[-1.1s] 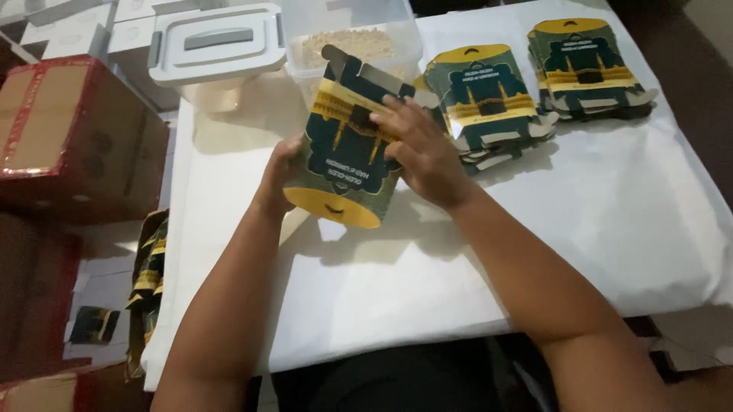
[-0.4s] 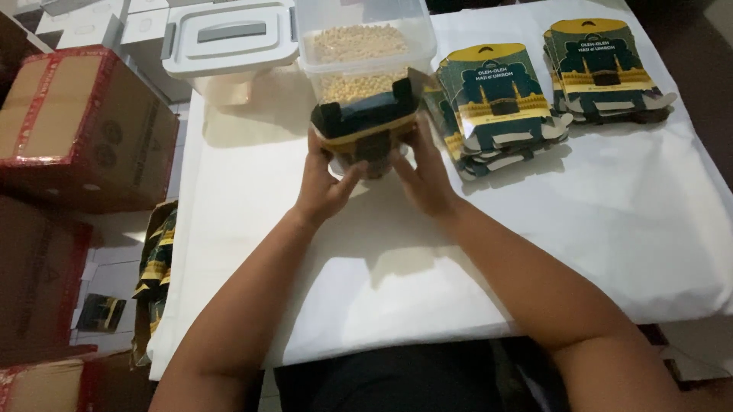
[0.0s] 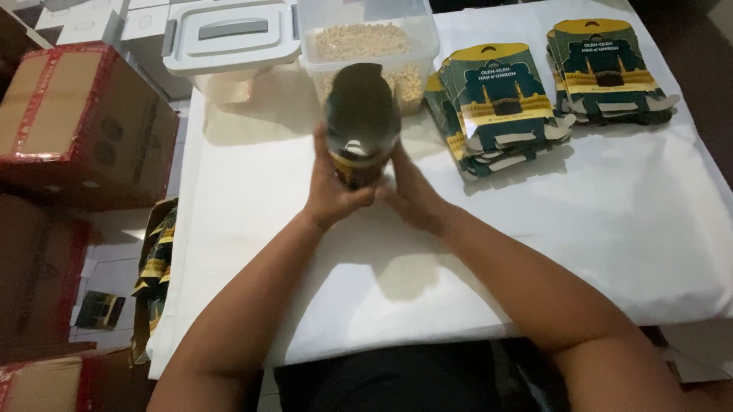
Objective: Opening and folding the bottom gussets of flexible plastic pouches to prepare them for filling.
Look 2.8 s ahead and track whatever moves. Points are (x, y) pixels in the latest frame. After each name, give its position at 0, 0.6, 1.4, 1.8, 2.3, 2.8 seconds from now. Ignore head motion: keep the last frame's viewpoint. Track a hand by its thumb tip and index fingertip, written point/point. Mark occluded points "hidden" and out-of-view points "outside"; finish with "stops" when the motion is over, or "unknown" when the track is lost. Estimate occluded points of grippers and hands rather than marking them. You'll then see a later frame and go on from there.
green and yellow printed pouch: (362, 124) (364, 127) (372, 142) (360, 142) (363, 144) (360, 138)
left hand: (376, 189)/(330, 110) (386, 180)/(326, 110) (364, 182)/(350, 162) (344, 152)/(329, 128) (391, 206)/(366, 157) (379, 190)/(357, 153)
right hand: (361, 190)/(366, 130) (377, 165)/(383, 135) (378, 164)/(373, 150) (398, 168)/(379, 154) (379, 190)/(373, 175) (365, 184)/(375, 164)

